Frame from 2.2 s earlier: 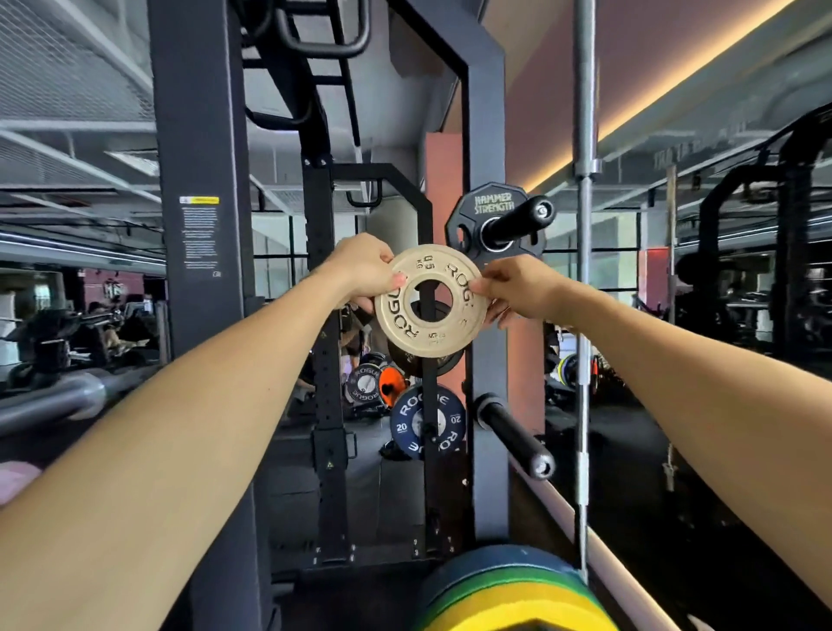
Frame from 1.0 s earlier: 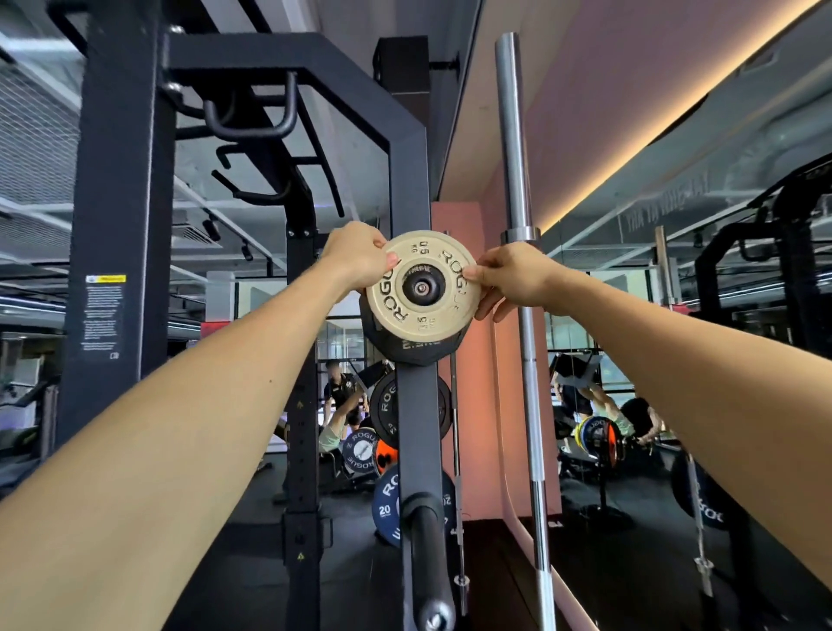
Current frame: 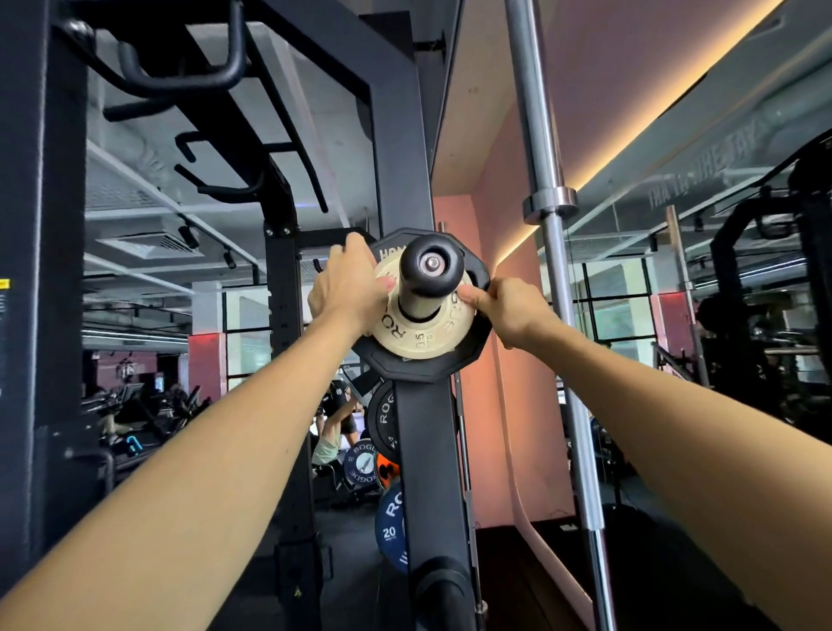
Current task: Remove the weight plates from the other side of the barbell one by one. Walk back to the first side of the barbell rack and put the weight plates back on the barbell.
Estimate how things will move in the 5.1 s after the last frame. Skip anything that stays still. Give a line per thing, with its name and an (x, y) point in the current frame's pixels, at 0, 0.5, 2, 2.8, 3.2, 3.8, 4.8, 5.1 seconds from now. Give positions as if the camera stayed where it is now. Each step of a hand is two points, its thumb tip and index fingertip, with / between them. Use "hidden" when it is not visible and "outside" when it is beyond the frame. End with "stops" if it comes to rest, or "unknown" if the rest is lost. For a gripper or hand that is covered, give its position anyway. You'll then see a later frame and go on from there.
left hand: (382, 275)/(369, 261) (359, 384)/(333, 361) unknown
right hand: (460, 285)/(485, 314) (434, 379)/(456, 373) unknown

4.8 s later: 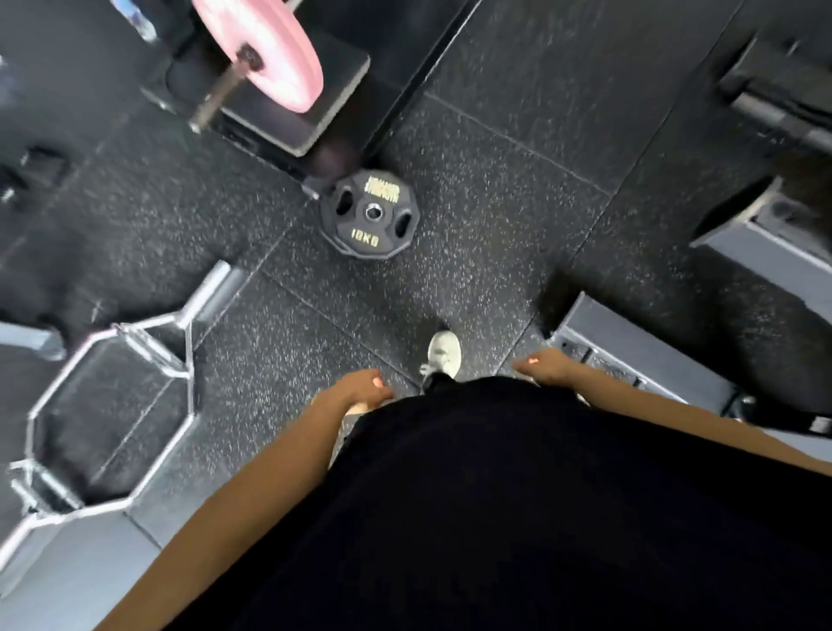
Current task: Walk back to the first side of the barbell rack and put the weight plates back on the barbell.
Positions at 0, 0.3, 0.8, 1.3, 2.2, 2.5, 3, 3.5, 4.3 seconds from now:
left hand: (395, 379)/(381, 376) (395, 223)/(384, 229) (459, 15)/(447, 32) outside outside outside outside outside outside
right hand: (511, 356)/(523, 368) (511, 216)/(524, 231) (569, 36)/(572, 64) outside outside outside outside outside outside

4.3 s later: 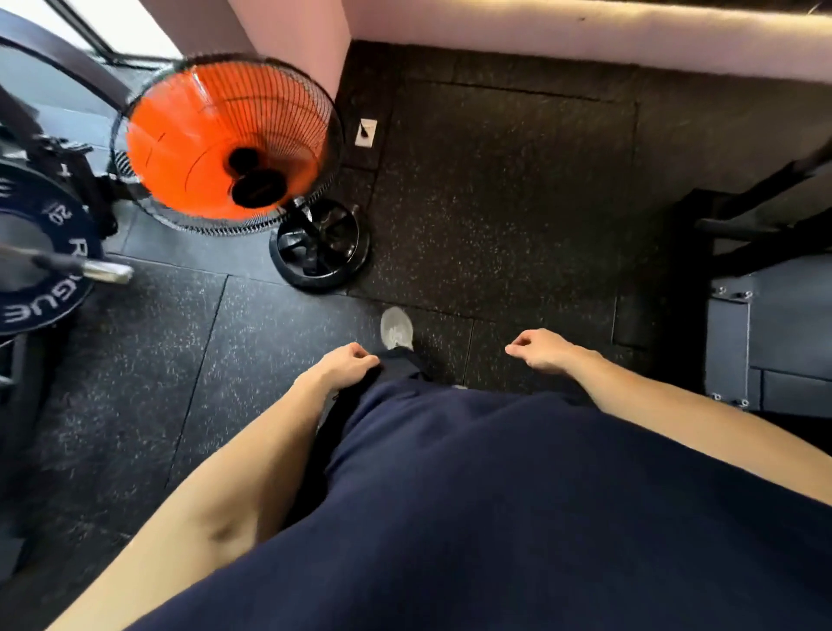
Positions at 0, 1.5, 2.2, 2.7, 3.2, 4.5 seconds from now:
left hand: (378, 359)/(370, 362) outside/(501, 5) outside outside unknown
right hand: (505, 347)/(511, 351) (556, 51)/(553, 76) (573, 64)/(576, 96) outside unknown

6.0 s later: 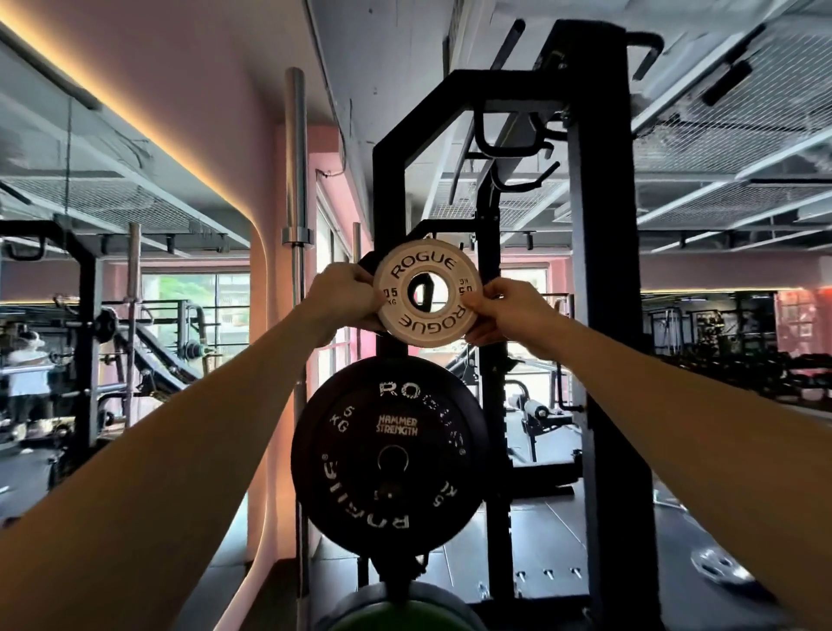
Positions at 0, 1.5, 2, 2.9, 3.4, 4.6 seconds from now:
small cream Rogue weight plate: (428, 293) (778, 307) outside outside outside (682, 396)
left hand: (375, 307)/(377, 295) (716, 305)/(704, 300) outside outside outside (657, 402)/(660, 398)
right hand: (463, 299)/(471, 304) outside outside outside outside (707, 395)/(713, 402)

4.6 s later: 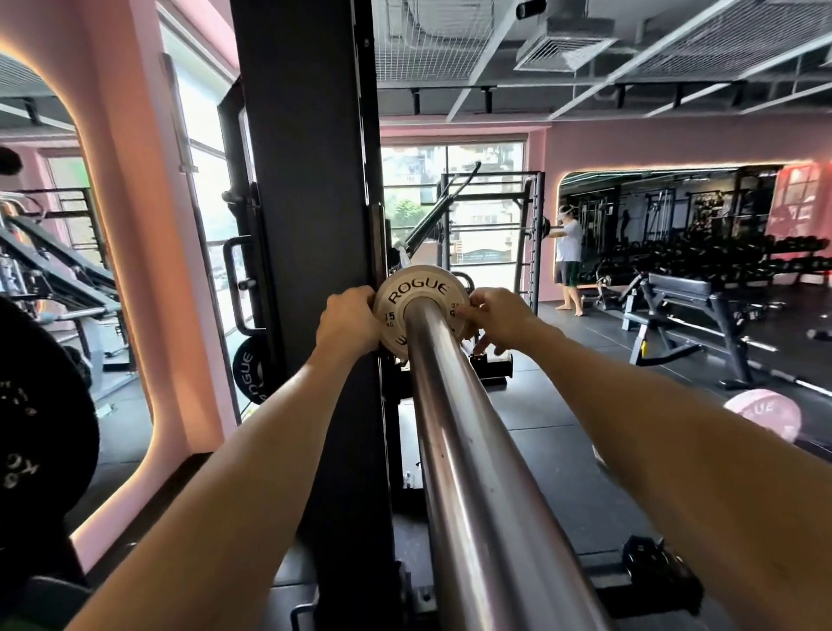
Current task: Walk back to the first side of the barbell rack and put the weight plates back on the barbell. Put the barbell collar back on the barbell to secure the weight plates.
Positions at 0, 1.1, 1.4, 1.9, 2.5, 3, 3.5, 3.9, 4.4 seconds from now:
black barbell collar: (653, 561) (653, 561) (653, 561) (653, 561) (662, 556) (660, 559) (702, 532) (778, 540) (712, 579)
left hand: (373, 321)/(376, 316) (724, 528)/(648, 485) (830, 526)/(757, 491) (733, 497)/(701, 480) (676, 583)/(653, 563) (662, 571)/(655, 564) (730, 526)/(716, 534) outside/(767, 520) outside/(738, 551)
right hand: (459, 309)/(465, 320) outside/(814, 477) outside outside (699, 552)/(690, 543) (690, 555)/(674, 539) (745, 515)/(728, 511) outside/(823, 510) outside/(795, 507)

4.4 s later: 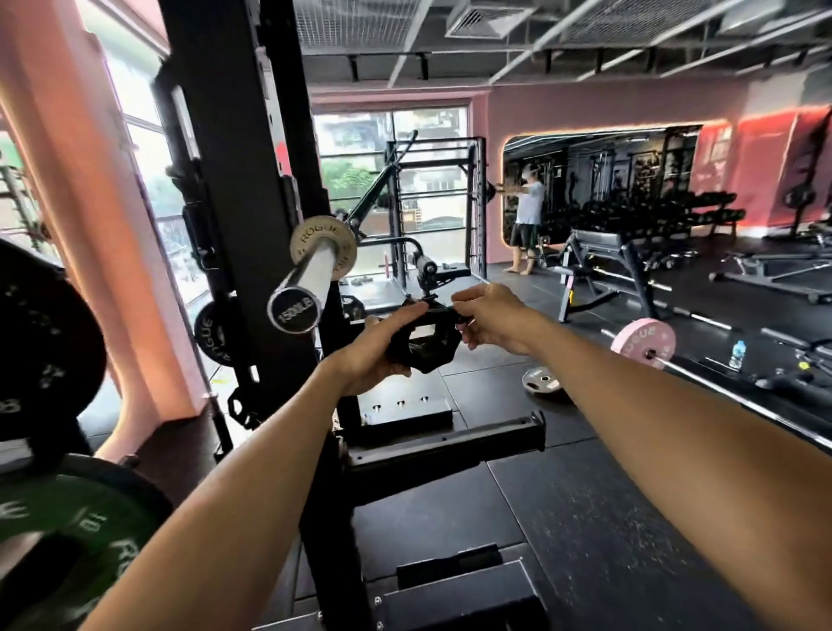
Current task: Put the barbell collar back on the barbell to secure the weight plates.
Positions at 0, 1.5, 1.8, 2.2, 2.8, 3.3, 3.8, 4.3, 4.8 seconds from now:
black barbell collar: (425, 337) (305, 302) (313, 281) (319, 265) (324, 253) (326, 249) stops
left hand: (431, 305)/(430, 321) (275, 279)/(285, 298) (283, 265)/(289, 286) (296, 255)/(298, 272) (306, 244)/(309, 257) (307, 242)/(306, 249) (310, 244)/(309, 251) (311, 250)/(312, 255) (323, 216)/(329, 246)
right hand: (457, 310)/(454, 302) (336, 275)/(344, 288) (335, 269)/(348, 278) (334, 260)/(346, 268) (337, 248)/(346, 254) (336, 236)/(350, 245) (325, 213)/(335, 235) (321, 211)/(318, 223) (343, 248)/(354, 253)

